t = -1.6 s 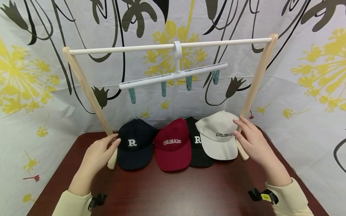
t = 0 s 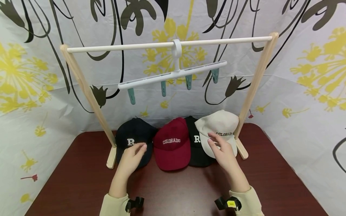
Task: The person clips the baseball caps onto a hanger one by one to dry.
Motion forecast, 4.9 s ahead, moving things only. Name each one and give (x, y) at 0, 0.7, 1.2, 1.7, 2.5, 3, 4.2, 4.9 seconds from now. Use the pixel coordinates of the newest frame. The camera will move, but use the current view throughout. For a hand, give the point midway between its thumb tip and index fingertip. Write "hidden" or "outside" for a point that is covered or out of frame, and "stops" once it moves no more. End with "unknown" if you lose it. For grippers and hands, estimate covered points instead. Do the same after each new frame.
left hand: (149, 144) (155, 147) (157, 149) (159, 151) (158, 149) (158, 148) (158, 148) (161, 151)
right hand: (211, 137) (201, 143) (195, 148) (194, 150) (193, 150) (193, 151) (194, 150) (196, 147)

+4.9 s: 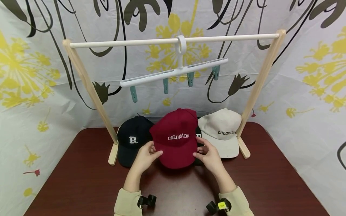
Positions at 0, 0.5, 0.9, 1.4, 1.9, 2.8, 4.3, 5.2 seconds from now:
red Colorado baseball cap: (176, 139) (175, 138) (173, 136) (170, 134) (167, 131) (163, 129) (159, 128) (158, 128)
left hand: (163, 149) (162, 145) (161, 145) (159, 144) (157, 142) (153, 141) (149, 139) (148, 140)
right hand: (198, 146) (196, 146) (195, 144) (194, 140) (191, 135) (189, 107) (172, 83) (169, 80)

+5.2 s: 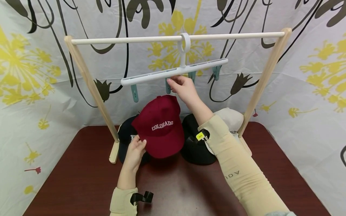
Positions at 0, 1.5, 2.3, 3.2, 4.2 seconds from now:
red Colorado baseball cap: (160, 127) (159, 127) (159, 124) (159, 122) (173, 112)
white hanger with teal clips: (180, 70) (188, 71) (187, 70) (182, 70) (187, 69)
right hand: (171, 79) (174, 81) (174, 81) (173, 85) (184, 98)

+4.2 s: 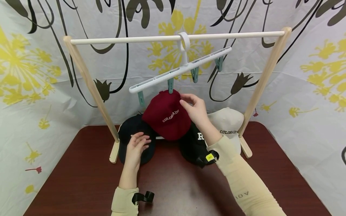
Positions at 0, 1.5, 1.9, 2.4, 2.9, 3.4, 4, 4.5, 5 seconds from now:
left hand: (147, 136) (157, 139) (163, 141) (165, 141) (170, 144) (176, 145) (180, 147) stops
right hand: (184, 98) (201, 119) (206, 124) (212, 132) (217, 140) (219, 144) (216, 150) stops

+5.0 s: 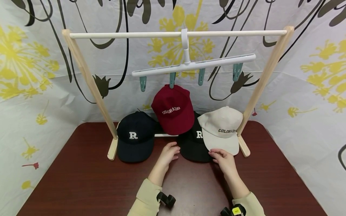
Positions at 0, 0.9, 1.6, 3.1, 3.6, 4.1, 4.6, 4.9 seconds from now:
black baseball cap with white R: (195, 138) (194, 140) (190, 142) (181, 143) (178, 143) (180, 142) (186, 142) (189, 141)
left hand: (181, 146) (180, 147) (175, 150) (163, 149) (161, 149) (160, 151) (166, 150) (169, 148)
right hand: (214, 151) (215, 151) (215, 152) (203, 152) (200, 150) (201, 147) (207, 144) (212, 143)

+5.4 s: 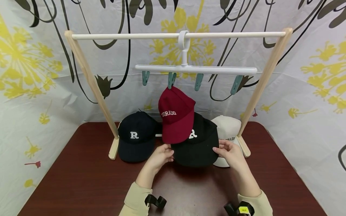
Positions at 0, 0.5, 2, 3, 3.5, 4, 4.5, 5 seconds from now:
black baseball cap with white R: (196, 140) (200, 140) (218, 136) (227, 130) (227, 127) (219, 126) (214, 125) (210, 125)
left hand: (177, 150) (180, 150) (199, 147) (208, 140) (206, 136) (198, 136) (194, 134) (190, 135)
right hand: (218, 145) (221, 148) (243, 144) (253, 142) (250, 142) (241, 142) (234, 139) (230, 139)

